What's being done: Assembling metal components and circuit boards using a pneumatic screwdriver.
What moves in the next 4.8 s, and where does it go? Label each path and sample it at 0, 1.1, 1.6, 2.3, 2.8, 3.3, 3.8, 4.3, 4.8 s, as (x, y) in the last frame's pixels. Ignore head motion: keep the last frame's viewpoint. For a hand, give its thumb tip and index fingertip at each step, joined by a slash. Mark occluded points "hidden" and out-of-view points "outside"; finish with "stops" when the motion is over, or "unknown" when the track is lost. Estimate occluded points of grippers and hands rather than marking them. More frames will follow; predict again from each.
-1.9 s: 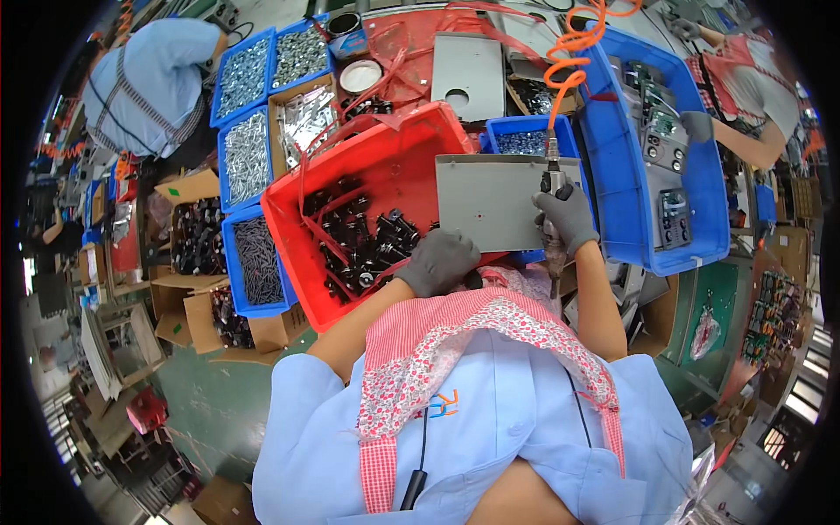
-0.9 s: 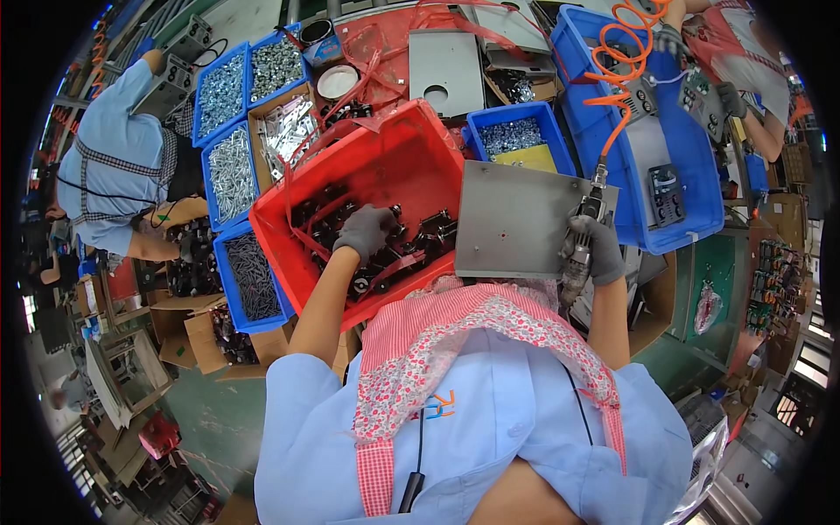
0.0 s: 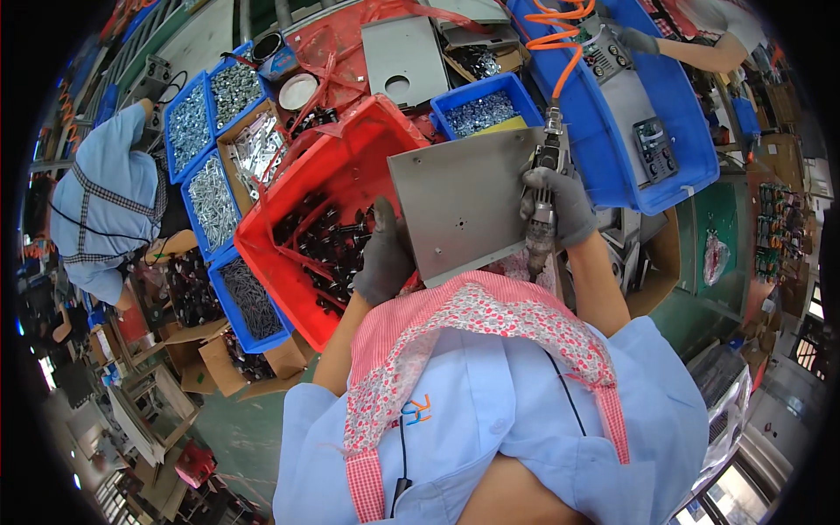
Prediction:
pneumatic screwdriver with orange hose: (545, 190) (626, 136) (572, 140) (527, 127) (511, 136) (593, 149) (547, 168) (559, 198) (551, 208)
gray metal panel with round hole: (472, 203) (403, 118) (396, 126) (395, 145) (393, 153) (412, 158) (438, 171) stops
left hand: (394, 203)/(438, 202) (346, 216)/(359, 187) (365, 201)/(378, 187) (372, 212)/(377, 197) (381, 205)/(380, 189) (398, 209)/(397, 190) (424, 220)/(418, 199) (424, 222)/(424, 199) (426, 221)/(425, 202)
right hand: (533, 174)/(531, 172) (610, 123)/(614, 117) (551, 133)/(556, 122) (501, 129)/(509, 115) (490, 137)/(494, 125) (591, 149)/(590, 104) (536, 169)/(523, 123) (533, 203)/(566, 153) (528, 206)/(559, 160)

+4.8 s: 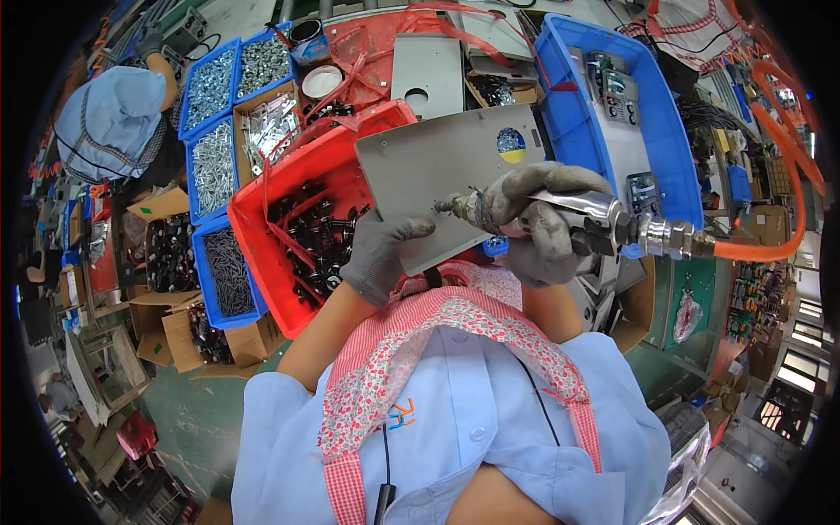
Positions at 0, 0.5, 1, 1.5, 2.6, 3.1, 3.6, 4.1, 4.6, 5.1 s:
pneumatic screwdriver with orange hose: (551, 217) (544, 223) (508, 180) (481, 157) (481, 175) (488, 183) (470, 170) (525, 176) (590, 200) (584, 213)
gray metal panel with round hole: (449, 182) (448, 196) (440, 220) (479, 182) (458, 190) (466, 201) (454, 193) (492, 191) (481, 196) (474, 198)
left hand: (424, 223)/(425, 207) (415, 228)/(416, 211) (412, 237)/(429, 236) (430, 221)/(446, 211) (467, 243)/(456, 230) (472, 252)/(460, 238) (444, 241)/(444, 228) (450, 216)/(464, 224) (453, 233)/(464, 217) (451, 232)/(458, 216)
right hand: (530, 213)/(565, 174) (516, 209)/(522, 189) (504, 145)/(497, 152) (524, 121)/(484, 120) (498, 132)/(516, 163) (508, 166)/(521, 173) (464, 158)/(471, 164) (543, 140)/(521, 126) (582, 188)/(597, 144) (551, 214)/(553, 164)

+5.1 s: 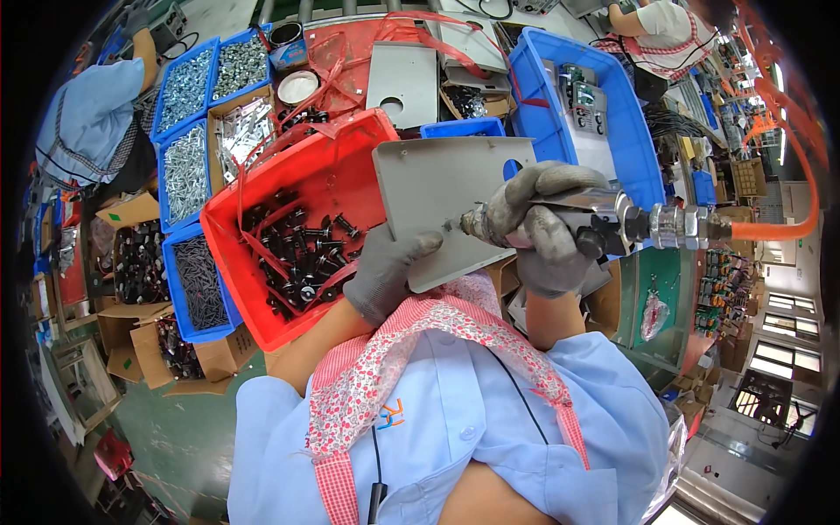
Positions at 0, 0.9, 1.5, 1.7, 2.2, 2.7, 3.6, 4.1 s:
pneumatic screwdriver with orange hose: (571, 220) (554, 217) (564, 219) (555, 216) (551, 219) (613, 283) (564, 245) (568, 243)
gray metal panel with round hole: (454, 206) (459, 190) (445, 181) (445, 183) (446, 189) (507, 234) hidden hidden
left hand: (433, 240)/(437, 224) (440, 241)/(446, 219) (430, 227)/(434, 211) (428, 227)/(433, 210) (428, 229)/(433, 210) (428, 227)/(431, 210) (436, 155)/(440, 154) (412, 129)/(409, 107)
right hand: (540, 222)/(543, 175) (613, 230)/(527, 161) (530, 241)/(522, 169) (507, 214)/(515, 173) (498, 196)/(511, 179) (568, 310)/(595, 277) (542, 233)/(544, 222) (553, 229)/(557, 225)

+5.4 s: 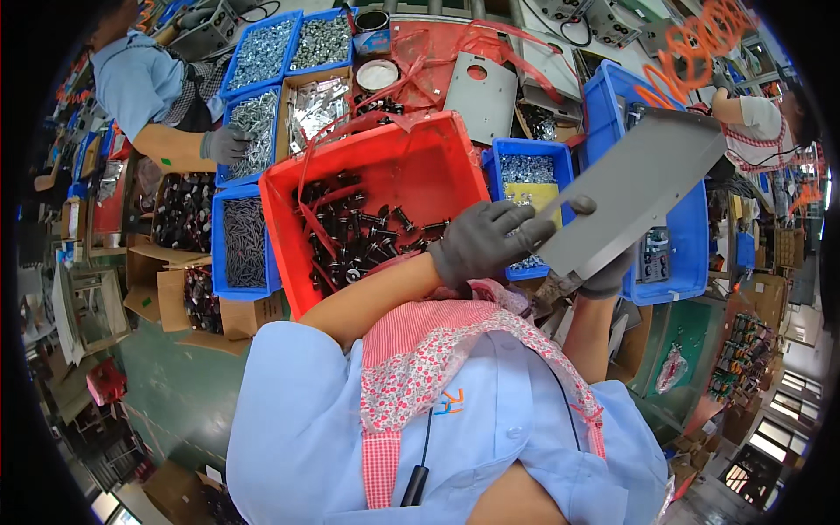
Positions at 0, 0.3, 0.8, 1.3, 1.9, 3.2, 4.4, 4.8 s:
pneumatic screwdriver with orange hose: (564, 283) (604, 258) (579, 267) (565, 251) (571, 251) (602, 215) (567, 179) (555, 184)
gray metal panel with round hole: (633, 197) (562, 192) (517, 222) (505, 220) (516, 224) (446, 110) (444, 148) (449, 151)
left hand: (525, 243)/(548, 223) (412, 216)/(410, 217) (420, 207)/(424, 197) (437, 196)/(473, 204) (450, 195)/(473, 201) (375, 182)/(396, 164) (401, 190)/(409, 186) (406, 190)/(412, 184)
right hand: (633, 232)/(601, 199) (587, 255)/(593, 238) (571, 251)/(569, 240) (552, 237)/(551, 230) (553, 240)/(558, 234) (604, 200)/(613, 197) (552, 169)/(561, 162) (531, 179)/(538, 171)

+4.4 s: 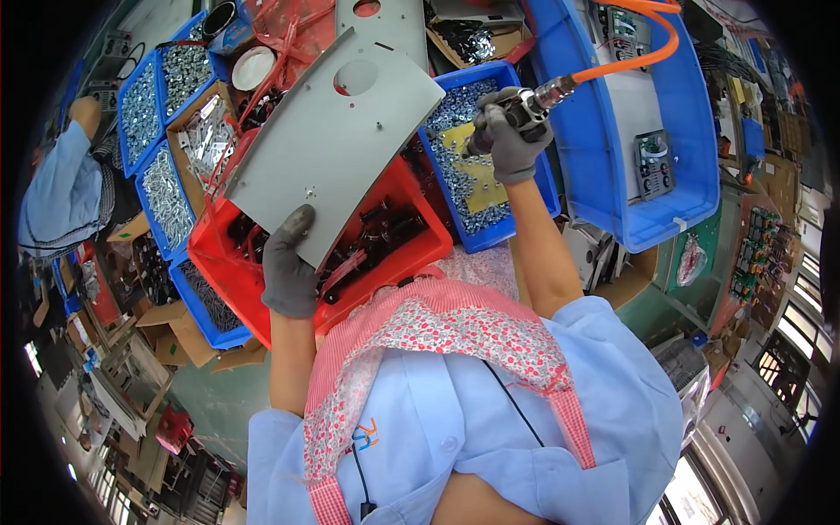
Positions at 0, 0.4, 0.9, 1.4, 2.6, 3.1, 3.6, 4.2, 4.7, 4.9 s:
pneumatic screwdriver with orange hose: (514, 117) (501, 123) (491, 134) (547, 265) (546, 440) (602, 364) (575, 246) (549, 211) (517, 220) (477, 204)
gray metal panel with round hole: (333, 142) (340, 144) (326, 157) (376, 173) (594, 310) hidden hidden hidden hidden hidden
gray metal panel with round hole: (383, 20) (383, 20) (383, 20) (383, 20) (383, 20) (383, 20) (383, 39) (353, 27) (359, 116) (418, 211)
left hand: (304, 217)/(315, 200) (308, 215)/(318, 196) (310, 213)/(316, 194) (364, 228)/(359, 201) (525, 343)/(554, 300) (561, 257)/(577, 233) (348, 56)/(333, 55) (304, 38)/(305, 41) (229, 151)/(237, 151) (314, 195)/(314, 188)
right hand: (491, 108)/(499, 96) (467, 124)/(473, 113) (462, 128)/(470, 113) (539, 257)/(537, 194) (473, 493)/(492, 505) (547, 366)/(578, 340) (553, 236)/(562, 222) (514, 210)/(527, 201) (470, 240)/(486, 206) (436, 234)/(450, 188)

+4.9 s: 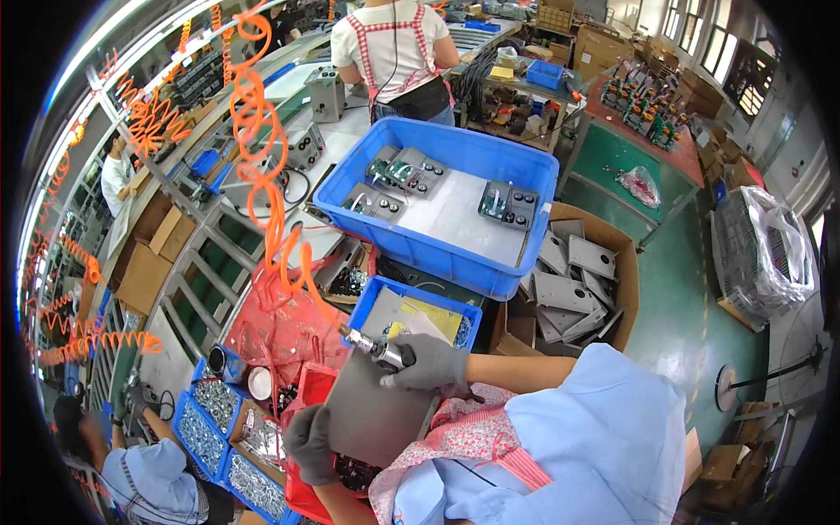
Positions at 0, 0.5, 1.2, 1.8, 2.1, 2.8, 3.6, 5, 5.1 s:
pneumatic screwdriver with orange hose: (400, 358) (444, 345) (436, 333) (424, 318) (427, 319) (452, 334) (439, 344) (440, 361) (440, 358)
gray metal panel with round hole: (381, 387) (433, 358) (429, 350) (418, 335) (416, 337) (432, 362) (418, 363) (408, 389) (406, 387)
left hand: (322, 412)/(321, 411) (319, 420)/(309, 416) (336, 368)/(316, 362) (348, 367)/(336, 361) (350, 358)/(343, 353) (314, 423)/(326, 422) (368, 453)/(367, 449) (337, 428)/(371, 408) (355, 433)/(381, 411)
right hand: (392, 388)/(385, 364) (433, 371)/(438, 359) (424, 350)/(428, 343) (417, 339)/(422, 332) (417, 341)/(423, 333) (439, 343)/(439, 335) (424, 347)/(425, 340) (422, 377)/(430, 369) (424, 372)/(432, 365)

